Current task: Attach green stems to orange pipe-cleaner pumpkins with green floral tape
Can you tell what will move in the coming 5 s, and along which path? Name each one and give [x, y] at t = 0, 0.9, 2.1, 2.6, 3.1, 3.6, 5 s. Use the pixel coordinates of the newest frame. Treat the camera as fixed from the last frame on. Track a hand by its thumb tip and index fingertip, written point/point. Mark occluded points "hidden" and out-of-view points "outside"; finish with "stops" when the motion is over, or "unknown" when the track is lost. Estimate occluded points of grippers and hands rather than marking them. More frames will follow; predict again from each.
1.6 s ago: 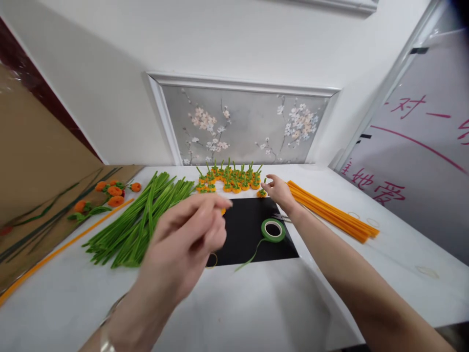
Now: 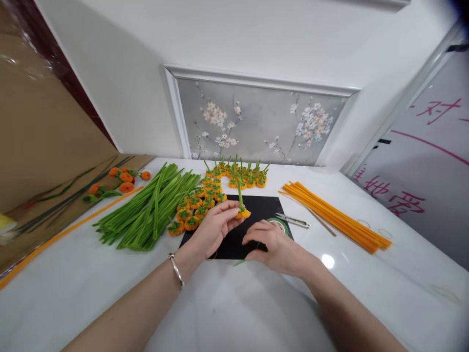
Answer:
orange pipe-cleaner pumpkin with green stem: [243, 210] [247, 214] [254, 227] [254, 226] [253, 229] [254, 229] [241, 223]
green floral tape roll: [277, 227] [265, 233] [257, 244] [257, 241] [258, 243] [257, 241] [284, 232]
left hand: [242, 209]/[242, 207] [249, 217]/[247, 209] [253, 224]/[258, 223] [253, 224]/[258, 223] [252, 225]/[257, 228] [253, 225]/[250, 224] [247, 224]/[242, 227]
right hand: [250, 254]/[247, 250] [267, 217]/[265, 220] [261, 228]/[261, 234] [262, 229]/[265, 236] [258, 228]/[259, 230] [258, 227]/[261, 230] [290, 224]/[281, 221]

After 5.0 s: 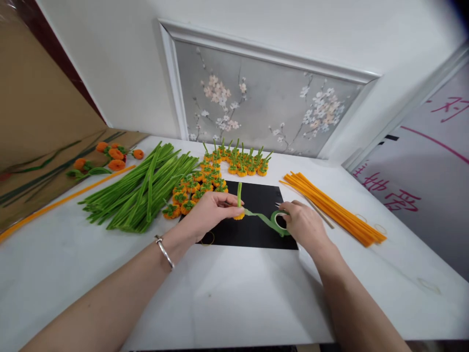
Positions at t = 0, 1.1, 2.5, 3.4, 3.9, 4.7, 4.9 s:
orange pipe-cleaner pumpkin with green stem: [239, 210] [245, 228] [254, 228] [256, 218] [260, 216] [255, 219] [254, 224]
left hand: [246, 212]/[240, 214] [251, 225]/[243, 229] [258, 224]/[257, 213] [256, 205]/[256, 209] [259, 209]/[257, 209] [258, 216]/[259, 213] [254, 208]/[255, 211]
right hand: [288, 214]/[279, 211] [256, 222]/[256, 228] [258, 219]/[256, 223] [264, 215]/[261, 218] [266, 213]/[266, 217] [265, 216]/[265, 221] [264, 221]/[261, 225]

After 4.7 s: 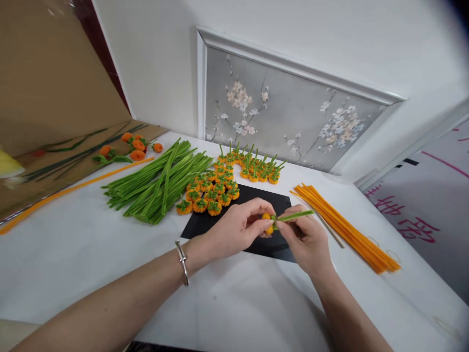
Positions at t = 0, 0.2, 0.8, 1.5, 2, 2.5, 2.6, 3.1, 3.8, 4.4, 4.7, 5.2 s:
orange pipe-cleaner pumpkin with green stem: [270, 224] [268, 228] [265, 223] [258, 222] [260, 225] [257, 230] [258, 229] [259, 237] [259, 237] [254, 232] [255, 232] [257, 237]
left hand: [274, 221]/[275, 219] [271, 213]/[271, 215] [272, 233]/[274, 227] [274, 234]/[264, 229] [270, 227]/[260, 226] [269, 228]/[264, 230] [269, 228]/[264, 230] [273, 235]/[260, 236] [262, 235]/[259, 242] [261, 230]/[259, 235] [263, 230]/[258, 235] [268, 237]/[259, 237]
right hand: [279, 222]/[279, 227] [278, 227]/[275, 231] [276, 224]/[276, 230] [268, 222]/[266, 224] [274, 222]/[267, 222] [274, 222]/[266, 222] [274, 221]/[266, 222] [275, 221]/[267, 223] [263, 225]/[267, 237] [266, 230]/[262, 231] [266, 226]/[263, 230] [267, 225]/[268, 232]

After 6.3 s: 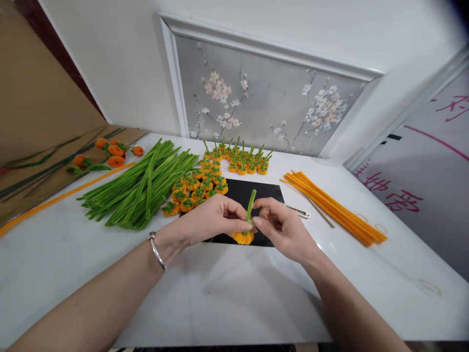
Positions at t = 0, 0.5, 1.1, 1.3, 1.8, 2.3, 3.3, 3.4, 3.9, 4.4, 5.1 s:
left hand: [254, 229]/[251, 233] [259, 221]/[254, 221] [254, 224]/[251, 221] [252, 224]/[248, 225] [248, 227]/[249, 224] [252, 217]/[248, 220] [249, 224]/[255, 213] [248, 223]/[255, 216] [250, 225]/[256, 220] [255, 226]/[260, 202] [255, 225]/[250, 226]
right hand: [255, 221]/[251, 214] [252, 219]/[252, 227] [260, 216]/[253, 205] [261, 218]/[255, 205] [260, 218]/[252, 208] [262, 216]/[255, 211] [263, 216]/[254, 208] [260, 217]/[253, 208] [259, 219]/[252, 212] [254, 224]/[253, 231] [259, 220]/[255, 215]

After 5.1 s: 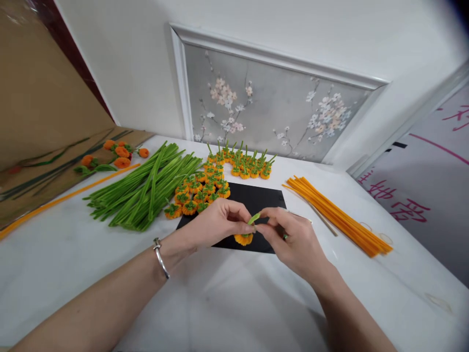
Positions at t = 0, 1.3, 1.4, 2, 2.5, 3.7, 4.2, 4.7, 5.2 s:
orange pipe-cleaner pumpkin with green stem: [245, 236] [249, 242] [251, 240] [241, 233] [240, 233] [241, 234] [242, 231] [239, 221] [245, 228]
left hand: [257, 230]/[252, 232] [256, 229]/[263, 206] [257, 226]/[263, 206] [256, 226]/[251, 227] [253, 226]/[259, 202] [257, 226]/[252, 230] [253, 216]/[249, 229] [259, 227]/[257, 228] [254, 221]/[258, 213]
right hand: [261, 225]/[257, 220] [256, 226]/[257, 239] [257, 223]/[256, 235] [262, 223]/[255, 214] [262, 223]/[256, 214] [264, 222]/[254, 219] [261, 222]/[254, 204] [265, 221]/[261, 228] [261, 223]/[257, 208]

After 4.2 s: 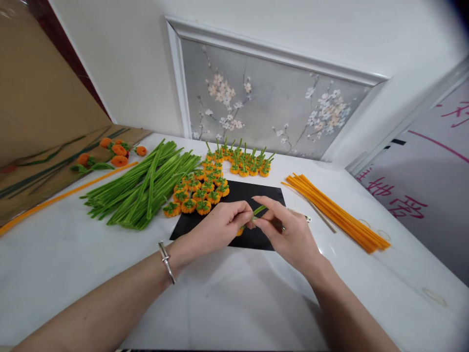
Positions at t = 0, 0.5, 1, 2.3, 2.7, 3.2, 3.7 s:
orange pipe-cleaner pumpkin with green stem: [241, 229] [238, 219] [244, 226] [239, 232] [237, 233] stops
left hand: [252, 214]/[248, 227] [258, 225]/[256, 226] [253, 219]/[257, 211] [258, 224]/[250, 231] [256, 221]/[249, 231] [258, 219]/[253, 233] [258, 223]/[249, 231]
right hand: [260, 220]/[253, 201] [264, 219]/[260, 225] [260, 220]/[256, 206] [256, 220]/[259, 213] [260, 221]/[254, 210] [266, 217]/[259, 221] [261, 218]/[256, 216]

